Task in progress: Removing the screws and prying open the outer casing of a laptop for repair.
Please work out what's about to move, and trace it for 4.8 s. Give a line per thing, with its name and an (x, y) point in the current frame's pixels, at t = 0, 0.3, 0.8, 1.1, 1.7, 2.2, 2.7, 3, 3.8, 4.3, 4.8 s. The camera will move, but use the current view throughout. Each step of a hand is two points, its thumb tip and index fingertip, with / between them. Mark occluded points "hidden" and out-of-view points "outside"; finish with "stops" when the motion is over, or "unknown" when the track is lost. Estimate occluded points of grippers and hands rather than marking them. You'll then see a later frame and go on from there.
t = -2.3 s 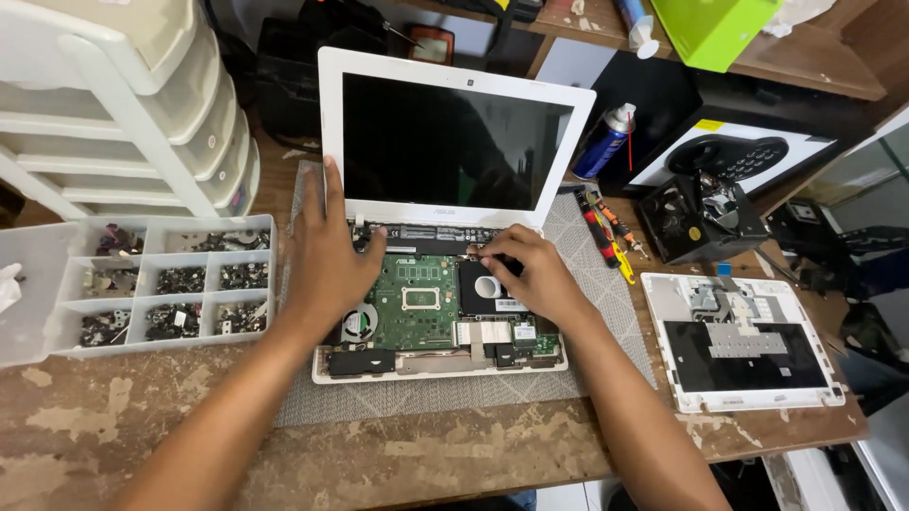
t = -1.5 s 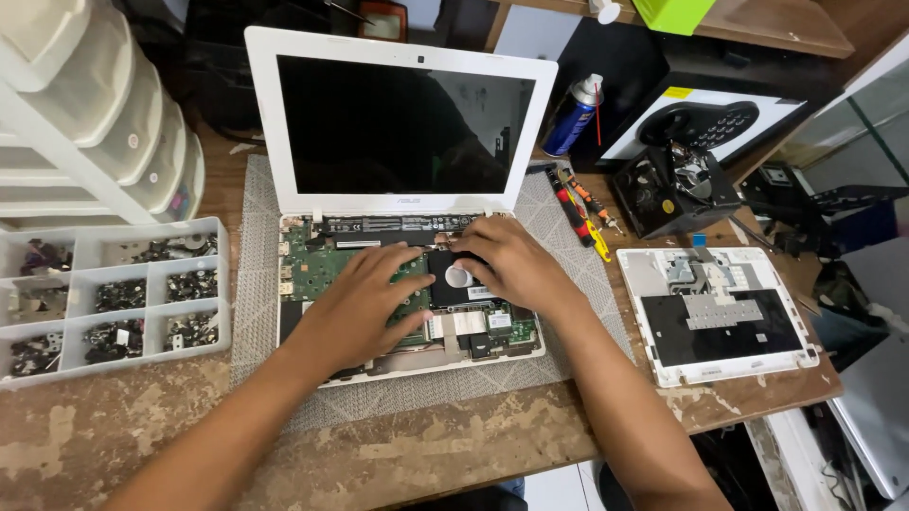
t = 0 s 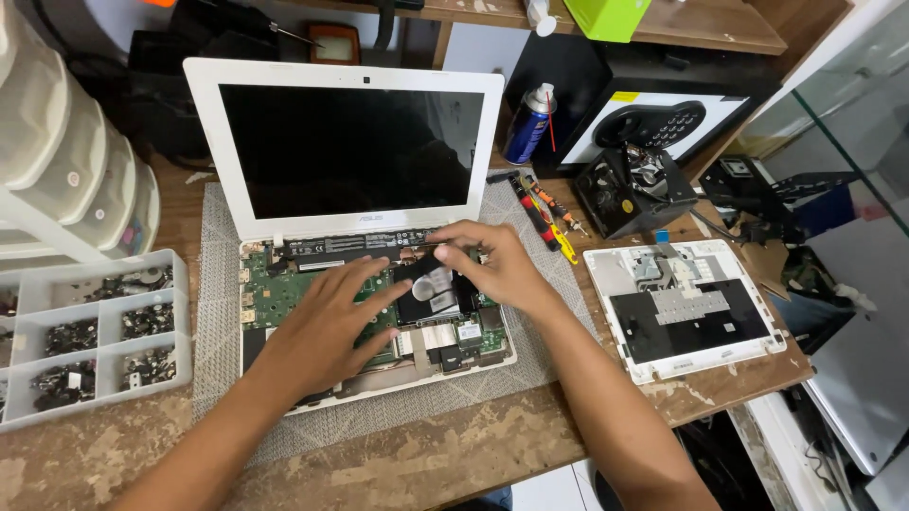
small yellow brush: (555, 233) (555, 233) (533, 199) (532, 195) (486, 237) (472, 258) (456, 250) (454, 255) (466, 257) (478, 275) (439, 281)
black hard drive cover flap: (423, 284) (403, 291) (393, 293) stops
left hand: (392, 334)/(405, 291) (393, 330)/(420, 287) (388, 327)/(405, 290) (388, 329)/(401, 299) (395, 334)/(389, 306) (395, 330)/(388, 305) (396, 328)/(389, 305) (395, 328)/(388, 303) (396, 327)/(388, 303) (402, 331)/(381, 308) (402, 329)/(377, 310)
right hand: (437, 253)/(424, 240) (423, 282)/(395, 250) (532, 211)/(536, 196) (541, 215)/(539, 207) (492, 243)/(488, 239) (467, 264)/(473, 264) (459, 257)/(467, 258) (456, 263)/(463, 262) (473, 264)/(477, 261) (479, 282)/(485, 275) (452, 290)/(451, 296)

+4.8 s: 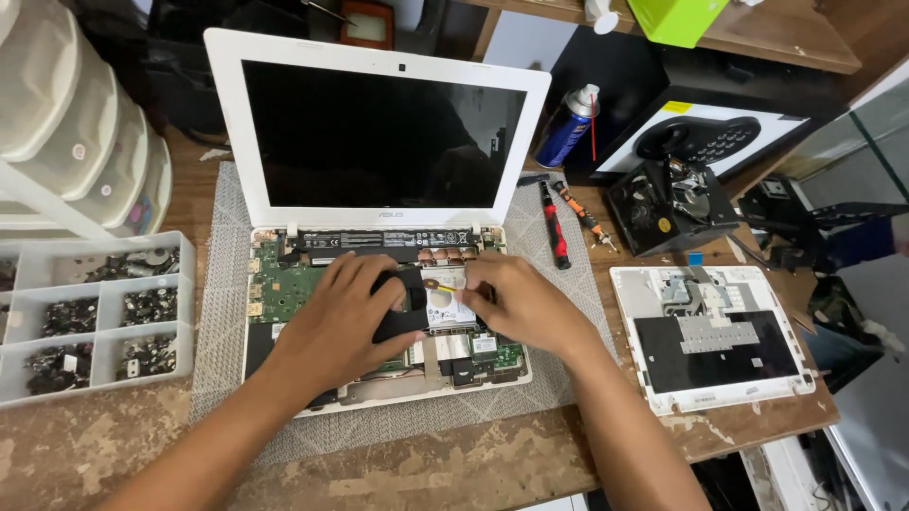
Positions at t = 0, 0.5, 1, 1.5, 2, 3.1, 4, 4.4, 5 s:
small yellow brush: (457, 291) (477, 317) (510, 316) (516, 295) (516, 299) (446, 280) (520, 224) (546, 230) (546, 230)
black hard drive cover flap: (403, 301) (404, 302) (402, 302) (405, 301) (449, 296) stops
left hand: (413, 337)/(389, 314) (410, 338)/(391, 313) (409, 337)/(392, 310) (409, 338)/(393, 310) (394, 320)/(406, 249) (408, 339)/(411, 317) (400, 330)/(405, 299) (398, 328)/(404, 292) (400, 330)/(407, 284)
right hand: (469, 300)/(467, 306) (475, 318)/(474, 319) (509, 320)/(509, 310) (516, 302)/(517, 296) (515, 302)/(518, 298) (471, 277)/(479, 284) (527, 233)/(534, 236) (554, 222)/(561, 221) (577, 232)/(586, 235)

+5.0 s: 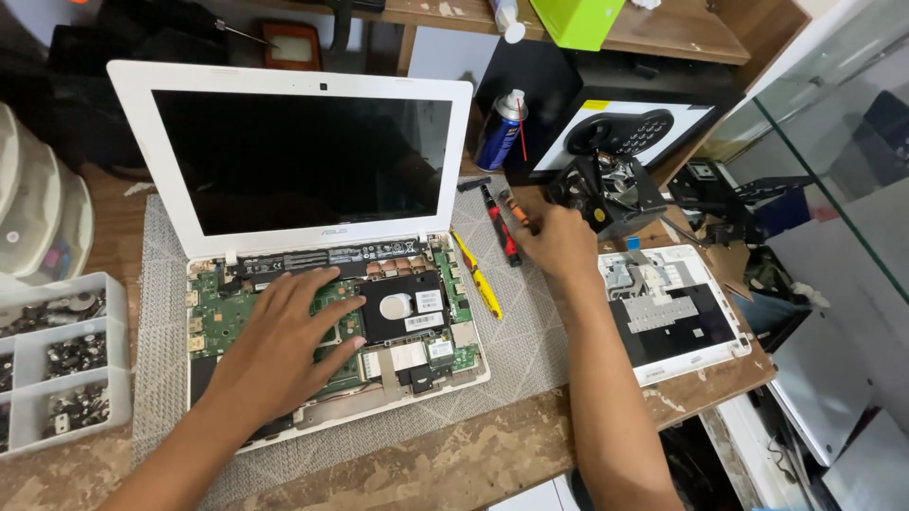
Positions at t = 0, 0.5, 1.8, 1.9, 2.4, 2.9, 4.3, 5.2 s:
orange and black screwdriver: (518, 213) (491, 226) (437, 242) (402, 248) (310, 279) (280, 302) (326, 261) (326, 262)
left hand: (356, 346)/(358, 299) (355, 347)/(359, 301) (354, 343)/(357, 306) (355, 342)/(355, 308) (352, 338)/(355, 297) (348, 332)/(350, 301) (271, 307)/(294, 317) (299, 313)/(299, 306)
right hand: (521, 231)/(531, 233) (467, 263)/(480, 251) (463, 224)/(437, 233) (449, 233)/(418, 241) (412, 257)/(394, 262) (396, 286)/(385, 272) (434, 238)/(429, 234) (430, 243)/(426, 238)

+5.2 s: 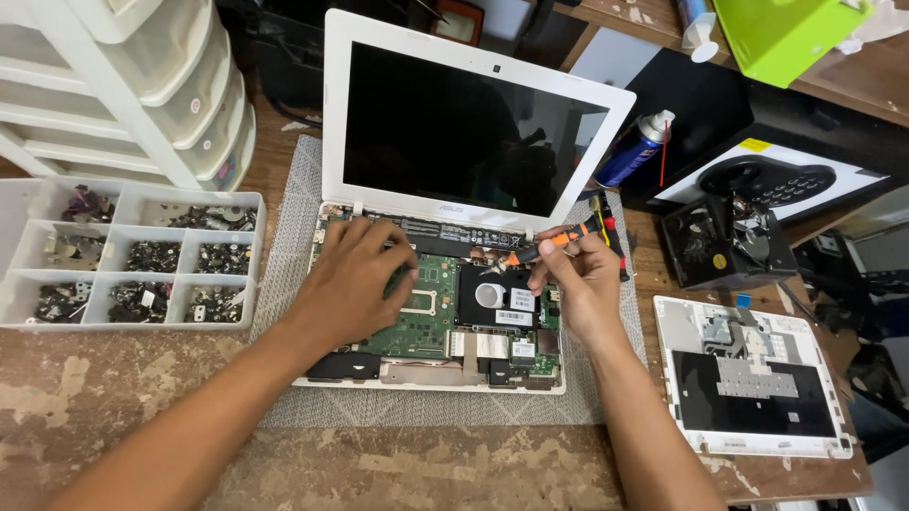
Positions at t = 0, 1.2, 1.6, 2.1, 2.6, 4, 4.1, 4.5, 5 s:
orange and black screwdriver: (543, 247) (526, 257) (526, 256) (528, 256) (529, 255) (550, 248) (551, 248) (533, 255) (582, 245)
left hand: (407, 278)/(408, 271) (413, 298)/(428, 299) (411, 293)/(421, 298) (415, 305)/(424, 317) (414, 304)/(423, 319) (439, 329)/(452, 313) (452, 352)/(466, 323) (461, 356)/(469, 325) (454, 355)/(474, 317)
right hand: (546, 245)/(541, 239) (524, 259)/(521, 251) (523, 259)/(519, 252) (526, 259)/(523, 250) (525, 259)/(522, 251) (536, 254)/(540, 252) (534, 253)/(537, 247) (523, 260)/(526, 247) (562, 246)/(566, 242)

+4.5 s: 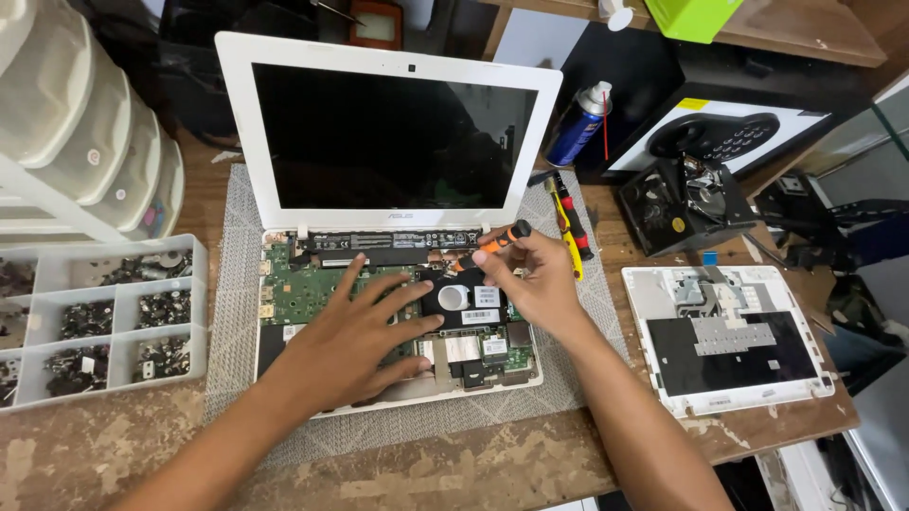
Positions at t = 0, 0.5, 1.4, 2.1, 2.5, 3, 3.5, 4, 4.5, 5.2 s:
white ASUS laptop: (398, 237) (398, 237) (402, 234) (398, 190) (390, 192) (397, 192) (404, 200) (397, 203) stops
orange and black screwdriver: (487, 250) (532, 232) (525, 241) (507, 247) (500, 235) (497, 236) (505, 229) stops
left hand: (429, 365)/(435, 330) (423, 364)/(440, 322) (439, 416)/(451, 324) (421, 356)/(420, 296) (423, 333)/(399, 279) (352, 277)/(298, 232) (353, 287)/(304, 249) (382, 309)/(370, 270) (387, 312)/(372, 269) (388, 317)/(369, 273)
right hand: (478, 256)/(479, 243) (513, 237)/(517, 232) (505, 247)/(511, 247) (489, 250)/(496, 251) (503, 229)/(491, 228) (506, 220)/(491, 226) (515, 212)/(500, 219) stops

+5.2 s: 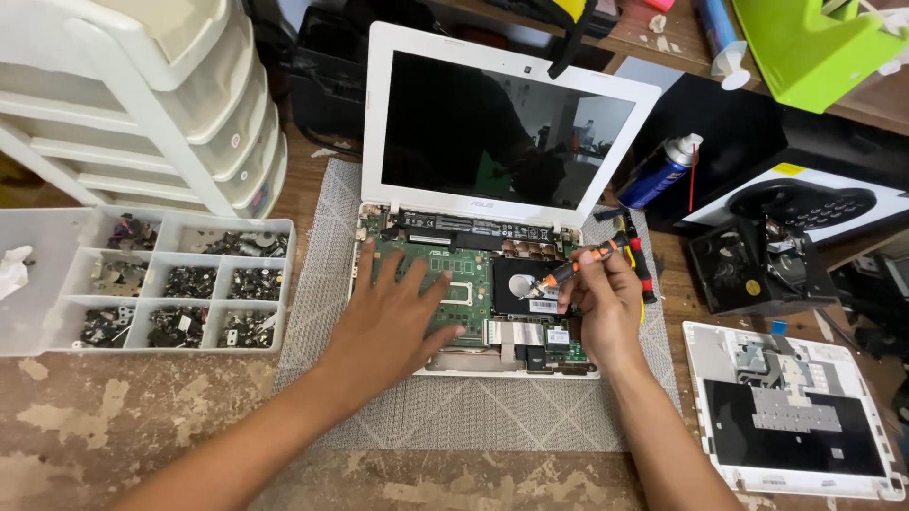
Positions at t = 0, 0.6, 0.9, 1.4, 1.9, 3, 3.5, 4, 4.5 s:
orange and black screwdriver: (578, 264) (555, 241) (501, 206) (497, 210) (486, 210) (477, 218) stops
left hand: (457, 331)/(443, 286) (434, 302)/(437, 272) (413, 262)/(420, 259) (410, 259)/(414, 255) (406, 267)/(416, 257) (408, 268)/(414, 258) (470, 208)/(500, 182) (481, 214)/(488, 211) (490, 226)/(484, 215)
right hand: (586, 254)/(572, 255) (569, 233)/(558, 232) (495, 205)/(504, 193) (492, 211)/(492, 194) (474, 217)/(474, 201) (451, 236)/(454, 223) (452, 237)/(452, 224) (446, 232)/(473, 233) (451, 237)/(460, 240)

